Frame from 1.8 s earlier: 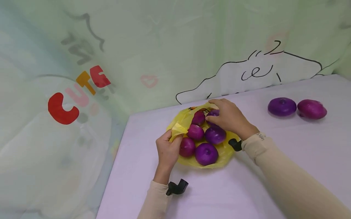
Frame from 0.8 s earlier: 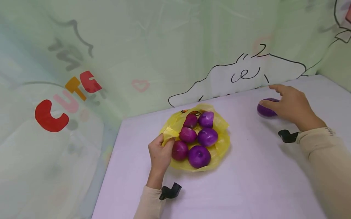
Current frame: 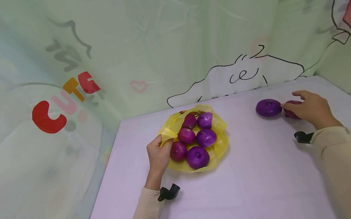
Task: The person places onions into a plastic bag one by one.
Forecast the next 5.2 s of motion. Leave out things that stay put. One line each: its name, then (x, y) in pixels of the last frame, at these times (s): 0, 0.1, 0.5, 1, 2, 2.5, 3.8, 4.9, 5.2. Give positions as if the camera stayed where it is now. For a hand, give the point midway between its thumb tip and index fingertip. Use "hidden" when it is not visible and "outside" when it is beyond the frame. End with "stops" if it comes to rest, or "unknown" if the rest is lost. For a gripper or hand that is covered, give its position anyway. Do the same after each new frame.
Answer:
magenta onion: (295, 109) (295, 109) (294, 109) (295, 108) (288, 104) (283, 104) (270, 105) (254, 104) (249, 105)
right hand: (296, 98) (296, 99) (296, 101) (297, 99) (290, 96) (285, 96) (271, 97) (253, 99) (248, 100)

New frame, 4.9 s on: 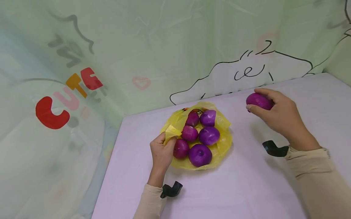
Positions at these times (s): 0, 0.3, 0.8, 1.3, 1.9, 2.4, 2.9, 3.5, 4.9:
magenta onion: (259, 103) (255, 103) (247, 103) (235, 105) (226, 105) (218, 106) (210, 108) (205, 111) (198, 118)
right hand: (258, 97) (254, 98) (246, 99) (235, 101) (225, 101) (218, 102) (212, 105) (205, 109) (201, 115)

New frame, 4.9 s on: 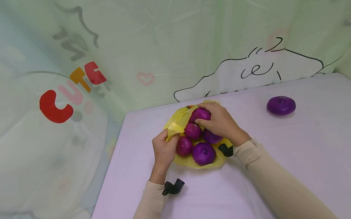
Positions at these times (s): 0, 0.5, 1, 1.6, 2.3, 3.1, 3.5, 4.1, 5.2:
right hand: (206, 113) (208, 114) (220, 109) (244, 101) (273, 95) (280, 102) (279, 104) (275, 104) (269, 103)

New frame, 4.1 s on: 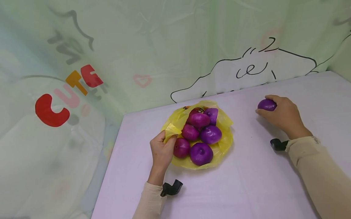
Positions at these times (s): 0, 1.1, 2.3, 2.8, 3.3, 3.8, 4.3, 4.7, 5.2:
flat purple onion: (268, 106) (263, 106) (253, 106) (249, 108) (242, 110) (233, 114) (227, 117) (222, 118) (216, 121)
right hand: (270, 103) (264, 102) (254, 103) (249, 105) (244, 108) (237, 111) (232, 114) (227, 116) (219, 119)

